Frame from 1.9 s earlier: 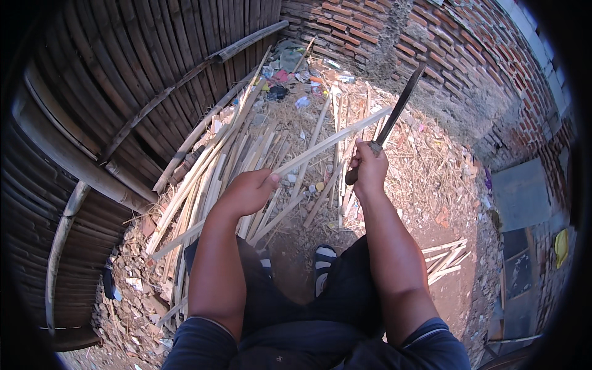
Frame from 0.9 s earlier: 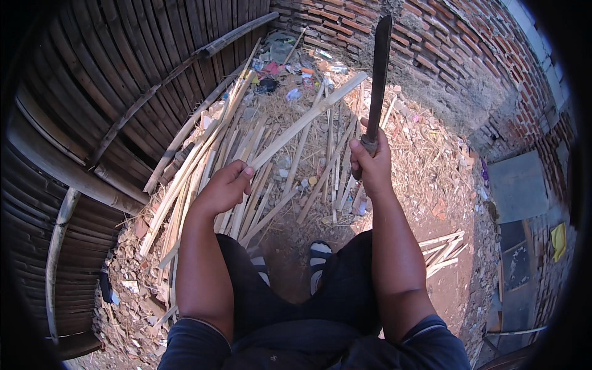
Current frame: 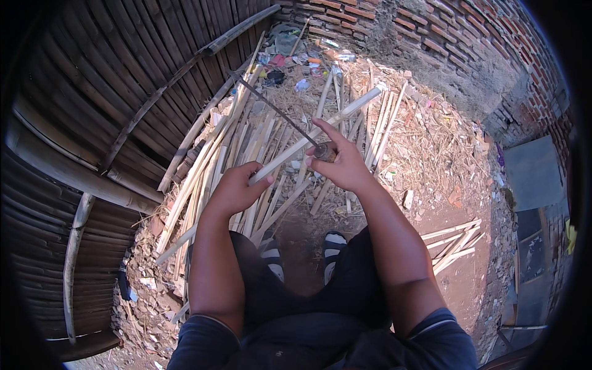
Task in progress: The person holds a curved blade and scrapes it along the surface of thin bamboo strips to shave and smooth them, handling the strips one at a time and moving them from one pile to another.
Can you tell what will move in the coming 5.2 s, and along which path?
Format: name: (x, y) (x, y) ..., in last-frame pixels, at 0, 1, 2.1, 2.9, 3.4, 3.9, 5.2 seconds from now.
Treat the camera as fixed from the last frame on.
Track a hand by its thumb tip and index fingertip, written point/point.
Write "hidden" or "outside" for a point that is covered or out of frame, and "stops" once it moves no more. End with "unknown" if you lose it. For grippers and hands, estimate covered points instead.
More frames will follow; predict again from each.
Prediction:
long dark machete: (289, 121) (386, 105) (307, 132) (291, 192) (294, 194) (294, 192) (299, 194)
thin pale bamboo strip: (268, 169) (276, 130) (209, 142) (220, 145) (222, 149) (219, 147) (219, 144)
left hand: (272, 180)/(263, 177) (156, 105)/(167, 99) (187, 107)/(200, 122) (200, 111)/(204, 113) (199, 117)/(206, 124) (199, 119)/(204, 118) (207, 115)/(214, 121)
right hand: (308, 164)/(312, 122) (370, 129)/(364, 131) (302, 161)/(306, 162) (298, 211)/(307, 207) (299, 216)/(307, 212) (300, 219)/(307, 215) (297, 220)/(297, 220)

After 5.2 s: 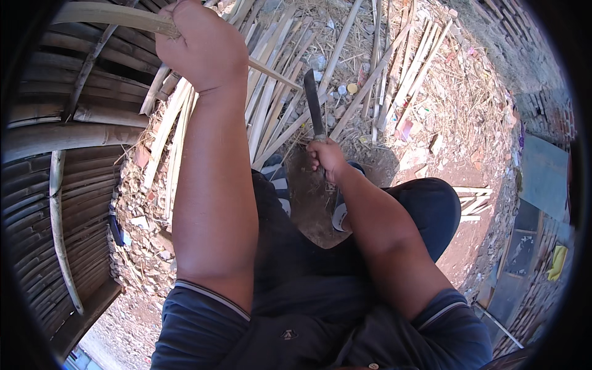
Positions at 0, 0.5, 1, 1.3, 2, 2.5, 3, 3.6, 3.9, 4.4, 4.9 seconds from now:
long dark machete: (315, 113) (312, 112) (313, 112) (330, 79) (322, 80) (337, 77) (322, 98) (330, 79) (313, 117) (330, 81) (325, 79)
thin pale bamboo strip: (208, 44) (201, 51) (204, 49) (246, 68) (243, 65) (251, 63) (250, 68) (249, 66) (247, 68) (239, 67) (247, 63)
left hand: (187, 1)/(200, 10) (169, 12)/(182, 15) (175, 9)/(176, 7) (164, 3)/(186, 13) outside/(187, 11) outside/(200, 8) outside/(204, 12) outside/(198, 17) (171, 0)/(192, 17) (164, 0)/(185, 15) outside/(193, 13)
right hand: (311, 145)/(310, 144) (315, 147)/(320, 142) (314, 146)/(324, 141) (313, 116)/(322, 112) (310, 120)/(317, 114) (320, 114)/(328, 108) (311, 132)/(314, 127) (313, 119)/(320, 112) (317, 144)/(324, 139) (313, 124)/(321, 116) (311, 119)/(316, 113)

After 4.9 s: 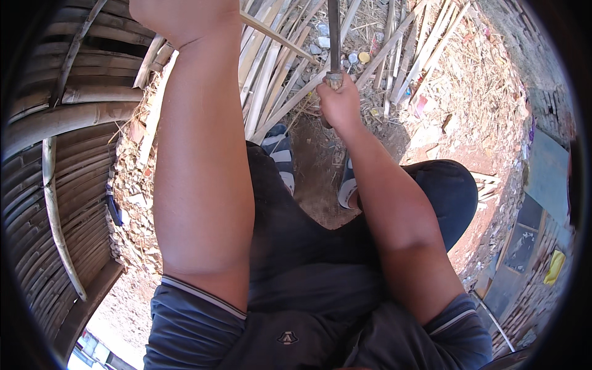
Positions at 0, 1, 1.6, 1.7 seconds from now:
long dark machete: (335, 44) (323, 84) (325, 80) (329, 75)
right hand: (319, 87)/(324, 81) (322, 120)/(328, 117) (323, 115)/(334, 110) (323, 111)/(334, 106)

